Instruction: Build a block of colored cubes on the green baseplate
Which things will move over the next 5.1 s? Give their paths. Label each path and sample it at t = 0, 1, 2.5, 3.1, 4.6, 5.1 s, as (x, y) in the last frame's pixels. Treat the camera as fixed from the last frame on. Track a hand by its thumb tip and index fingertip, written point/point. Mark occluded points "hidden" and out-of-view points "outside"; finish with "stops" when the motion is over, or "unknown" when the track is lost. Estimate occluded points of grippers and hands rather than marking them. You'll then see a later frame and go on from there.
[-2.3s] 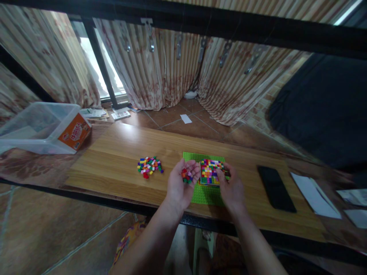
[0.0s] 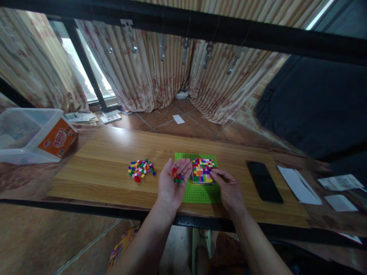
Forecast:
small bunch of colored cubes: (178, 176) (189, 180) (188, 184) (184, 182) (185, 180) (188, 180)
left hand: (173, 159)/(183, 160) (185, 161)/(198, 164) (194, 171)/(198, 171) (190, 169)/(193, 169) (190, 170)/(194, 169) (189, 167)/(197, 167)
right hand: (212, 173)/(212, 171) (213, 169)/(213, 165) (231, 168)/(226, 166) (216, 173)/(212, 170) (211, 169)/(210, 168) (211, 168)/(208, 166)

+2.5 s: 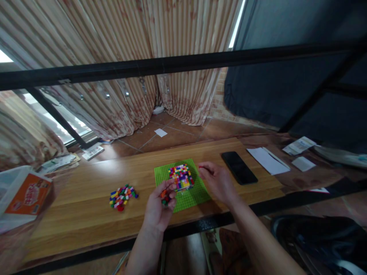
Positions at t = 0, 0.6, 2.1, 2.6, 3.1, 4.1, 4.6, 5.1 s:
small bunch of colored cubes: (165, 197) (161, 196) (164, 194) (164, 194) (166, 193) (165, 195) (158, 195) (159, 195)
left hand: (168, 183)/(172, 182) (163, 182)/(167, 181) (167, 182)/(170, 180) (164, 180)/(171, 178) (152, 177)/(169, 172) (155, 178)/(168, 175) (149, 181)/(157, 178) (151, 181)/(158, 179)
right hand: (199, 169)/(196, 168) (191, 176)/(187, 176) (186, 175)/(186, 174) (184, 175)/(182, 173) (176, 187)/(170, 187) (184, 184)/(181, 184) (189, 174)/(189, 174) (188, 174)/(187, 173)

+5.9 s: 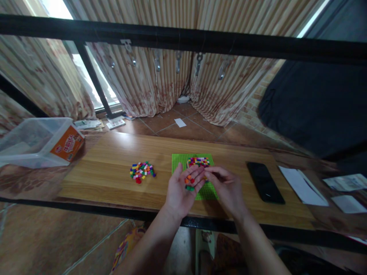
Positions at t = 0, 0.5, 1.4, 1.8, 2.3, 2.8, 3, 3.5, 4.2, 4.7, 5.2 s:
small bunch of colored cubes: (189, 183) (190, 185) (180, 183) (180, 183) (183, 184) (189, 186) (190, 187) (182, 186) stops
left hand: (182, 164)/(197, 166) (183, 164)/(199, 167) (178, 165)/(187, 167) (177, 166)/(187, 167) (180, 165)/(191, 167) (181, 164)/(196, 168) (182, 165)/(196, 168) (183, 169)/(190, 170) (184, 171)/(189, 171) (185, 171)/(189, 171) (175, 164)/(189, 166)
right hand: (206, 173)/(204, 172) (196, 183)/(191, 182) (212, 173)/(210, 172) (208, 170)/(210, 170) (208, 171)/(210, 170) (200, 178)/(193, 174) (193, 181)/(187, 179) (214, 172)/(211, 173) (208, 171)/(207, 169) (206, 171)/(210, 166) (201, 177)/(200, 175)

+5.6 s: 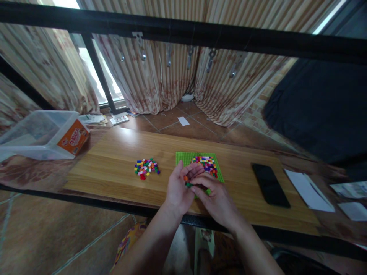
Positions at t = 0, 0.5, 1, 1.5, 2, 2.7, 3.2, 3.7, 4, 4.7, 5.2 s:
left hand: (181, 161)/(196, 165) (179, 162)/(191, 165) (178, 162)/(189, 165) (179, 162)/(189, 165) (179, 162)/(191, 165) (179, 161)/(194, 164) (182, 167)/(188, 168) (185, 168)/(188, 168) (185, 168)/(188, 168) (185, 168)/(189, 168) (182, 162)/(195, 166)
right hand: (193, 187)/(189, 187) (218, 171)/(215, 169) (214, 173)/(207, 173) (210, 170)/(215, 168) (209, 170)/(214, 168) (190, 185)/(186, 185) (217, 171)/(215, 169) (210, 172)/(206, 172) (210, 170)/(209, 170) (208, 171)/(214, 172) (217, 168)/(214, 167)

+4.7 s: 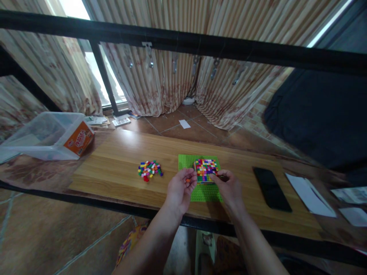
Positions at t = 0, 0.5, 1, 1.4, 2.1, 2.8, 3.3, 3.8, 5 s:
pile of loose colored cubes: (150, 170) (150, 170) (150, 170) (150, 170) (150, 170) (150, 170) (150, 170) (141, 173) hidden
left hand: (188, 170)/(192, 170) (185, 164)/(198, 168) (187, 163)/(203, 168) (184, 165)/(193, 168) (188, 168)/(193, 170) (186, 168)/(190, 169) (138, 168)/(141, 168) unknown
right hand: (210, 174)/(216, 175) (220, 171)/(216, 170) (197, 182)/(193, 180) (222, 171)/(219, 171) (210, 172)/(212, 171) (213, 171)/(215, 171) (187, 173)/(191, 163) (136, 178)/(135, 166) (147, 171)/(145, 171)

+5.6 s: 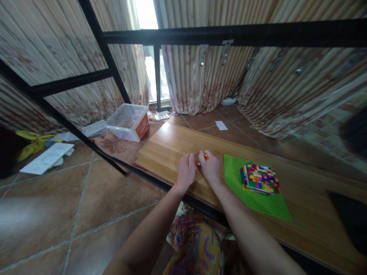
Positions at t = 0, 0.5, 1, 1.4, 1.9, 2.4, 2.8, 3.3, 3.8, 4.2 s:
pile of loose colored cubes: (198, 161) (185, 172) (181, 185) (173, 187) (175, 186) (177, 181) (177, 180) (179, 177) (185, 174) (198, 167)
left hand: (194, 156)/(198, 160) (184, 165)/(189, 161) (177, 174)/(178, 172) (168, 177)/(169, 173) (172, 175)/(173, 172) (174, 172)/(175, 167) (172, 171)/(175, 165) (175, 167)/(177, 162) (181, 164)/(182, 160) (192, 157)/(195, 154)
right hand: (202, 151)/(202, 159) (185, 165)/(183, 169) (186, 162)/(185, 159) (187, 167)/(193, 161) (188, 164)/(189, 165) (189, 163)/(189, 164) (187, 164)/(189, 165) (191, 162)/(191, 163) (202, 149)/(204, 155) (202, 155)/(203, 156)

